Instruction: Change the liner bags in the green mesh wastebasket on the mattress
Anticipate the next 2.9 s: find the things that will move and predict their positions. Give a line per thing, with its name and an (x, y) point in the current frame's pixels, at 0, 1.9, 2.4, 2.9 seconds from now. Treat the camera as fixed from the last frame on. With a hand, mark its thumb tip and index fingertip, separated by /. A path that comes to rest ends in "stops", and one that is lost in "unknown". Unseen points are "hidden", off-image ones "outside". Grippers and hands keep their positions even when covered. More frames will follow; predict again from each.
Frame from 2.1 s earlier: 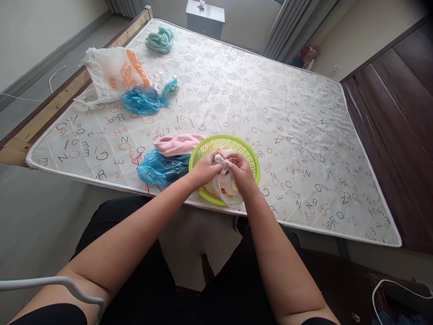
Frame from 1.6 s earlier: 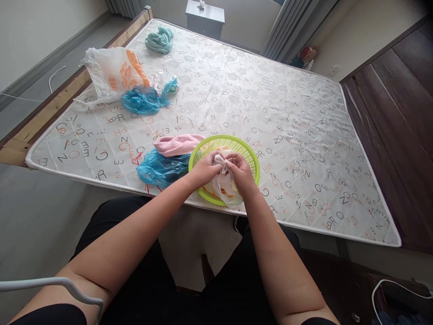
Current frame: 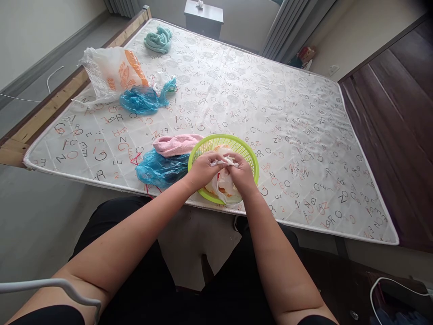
knotted white and orange plastic bag: (223, 179) (120, 109) (129, 125) (129, 125)
left hand: (227, 163)/(225, 164) (108, 111)/(129, 123) (171, 142)/(158, 126) unknown
right hand: (224, 162)/(225, 157) (271, 159)/(268, 156) (261, 160)/(256, 157) (260, 162)/(256, 157)

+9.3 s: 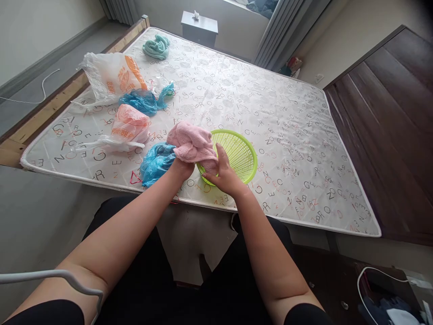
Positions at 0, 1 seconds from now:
pink towel: (193, 144) (181, 139)
left hand: (188, 139)/(198, 137) (175, 127)/(185, 127)
right hand: (203, 175)/(217, 143) (203, 180)/(203, 155)

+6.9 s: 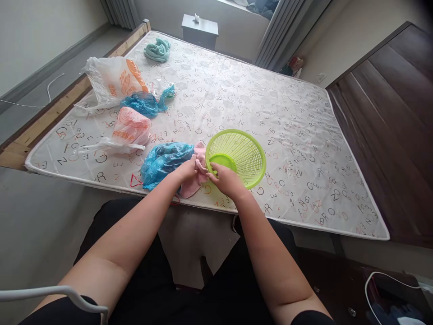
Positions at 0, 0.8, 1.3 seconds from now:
crumpled blue plastic bag: (164, 163) (166, 168) (163, 189)
left hand: (201, 171)/(201, 159) (166, 186)/(164, 180) (166, 179)/(163, 176)
right hand: (208, 173)/(208, 167) (182, 196)/(176, 193) (165, 204)/(170, 184)

